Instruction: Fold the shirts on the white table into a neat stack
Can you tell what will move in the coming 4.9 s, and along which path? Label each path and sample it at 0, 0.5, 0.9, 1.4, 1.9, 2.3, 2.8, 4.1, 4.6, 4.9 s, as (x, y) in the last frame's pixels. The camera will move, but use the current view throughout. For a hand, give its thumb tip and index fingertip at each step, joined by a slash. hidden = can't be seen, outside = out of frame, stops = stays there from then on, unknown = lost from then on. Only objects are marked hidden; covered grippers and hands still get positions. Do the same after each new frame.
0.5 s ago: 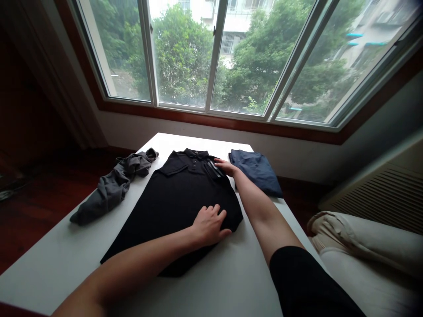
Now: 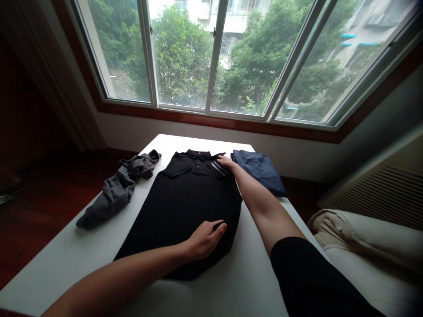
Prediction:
black polo shirt: (185, 206) (178, 210) (180, 210) (180, 210) (179, 211) (180, 212) (191, 218) (204, 209) (210, 213) (217, 213)
left hand: (228, 225)/(224, 241) (198, 233)/(221, 262) (206, 264)/(208, 272) (206, 276)/(205, 272) (201, 298)/(200, 293) (208, 297)/(222, 268) outside/(248, 286) (185, 162)/(188, 158) (187, 162)/(189, 161) (198, 156)/(196, 153)

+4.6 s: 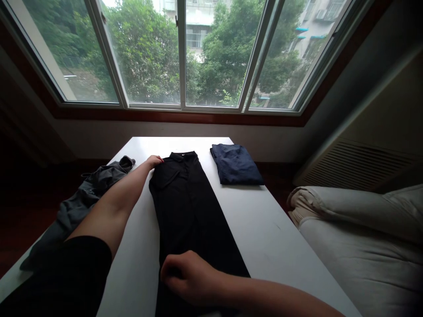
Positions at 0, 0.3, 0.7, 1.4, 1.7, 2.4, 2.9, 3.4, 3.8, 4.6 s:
black polo shirt: (190, 217) (196, 216) (197, 216) (197, 217) (196, 217) (188, 224) (188, 224) (188, 224) (186, 228) (180, 217)
left hand: (162, 165)/(165, 163) (173, 157)/(171, 154) (183, 161)/(184, 158) (187, 170)/(186, 164) (188, 168)/(186, 162) (194, 250)/(202, 227) outside/(185, 290) outside outside outside/(193, 315)
right hand: (168, 285)/(159, 284) (177, 288)/(164, 288) (200, 286)/(194, 285) (211, 295)/(207, 298) (203, 300)/(207, 288) (216, 281)/(204, 255) outside (203, 186)/(202, 186) (198, 166)/(199, 162) (197, 158)/(196, 158)

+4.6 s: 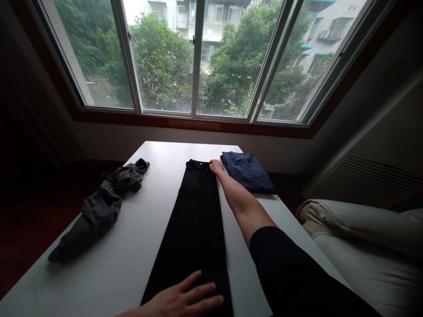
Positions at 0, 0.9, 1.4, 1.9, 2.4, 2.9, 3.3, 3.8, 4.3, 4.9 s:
black polo shirt: (196, 220) (195, 220) (196, 220) (197, 218) (197, 218) (197, 218) (197, 218) (204, 236) outside (203, 239)
right hand: (210, 164)/(209, 164) (205, 166)/(206, 165) (204, 164)/(205, 162) (196, 177)/(200, 171) (191, 187)/(197, 177) (207, 190)/(203, 187) (245, 280)/(228, 260) (242, 302)/(222, 296) outside (218, 200)/(217, 196)

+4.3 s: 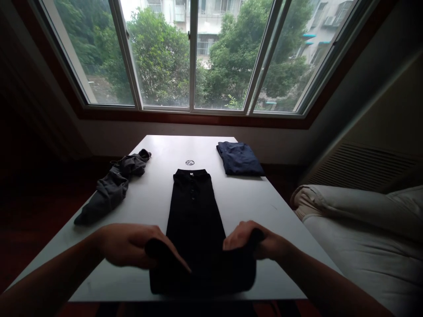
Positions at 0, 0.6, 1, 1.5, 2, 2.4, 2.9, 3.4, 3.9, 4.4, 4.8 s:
black polo shirt: (197, 233) (196, 202) (194, 198) (194, 198) (194, 198) (192, 199) (194, 193) (208, 210) (256, 220) (255, 115) (246, 154)
left hand: (160, 264)/(179, 263) (175, 180)/(178, 173) (192, 189)/(193, 179) (190, 179)/(190, 171) (190, 204)/(194, 195) (166, 223)/(178, 222) (174, 214)/(178, 215) (185, 227)/(183, 220) (226, 139)/(222, 142) (244, 104)/(245, 104) (238, 167)/(239, 170)
right hand: (250, 254)/(236, 252) (210, 177)/(209, 174) (194, 222)/(191, 205) (194, 216)/(188, 205) (200, 230)/(194, 213) (214, 230)/(206, 220) (216, 219)/(206, 212) (237, 203)/(232, 203) (290, 144)/(283, 145) (280, 109)/(279, 109) (267, 161)/(267, 163)

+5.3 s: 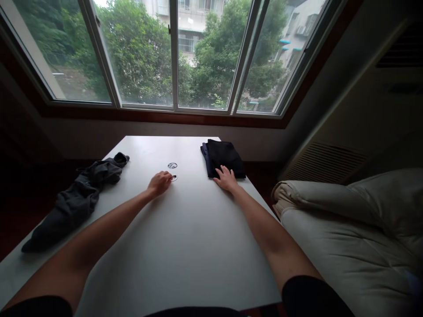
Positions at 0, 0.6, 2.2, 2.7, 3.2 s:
gray printed T-shirt: (77, 196) (54, 210) (135, 210) (145, 219) (142, 226)
left hand: (168, 180)/(171, 181) (121, 185)/(118, 183) unknown
right hand: (213, 179)/(214, 170) (181, 187)/(180, 188) (197, 173)/(199, 176) (196, 182)/(197, 182) (193, 199)/(193, 197)

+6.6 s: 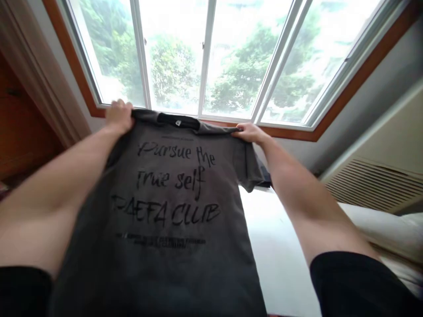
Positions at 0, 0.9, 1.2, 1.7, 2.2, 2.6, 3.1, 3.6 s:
gray printed T-shirt: (169, 216) (176, 218) (180, 211) (184, 202) (176, 204) (176, 204) (176, 204) (177, 214)
left hand: (132, 116)/(123, 112) (179, 175)/(174, 168) (183, 170)/(179, 165) (182, 165)/(179, 161) (171, 183)/(172, 179) (151, 209)/(155, 195) (142, 230)/(147, 209) (161, 232)/(170, 208)

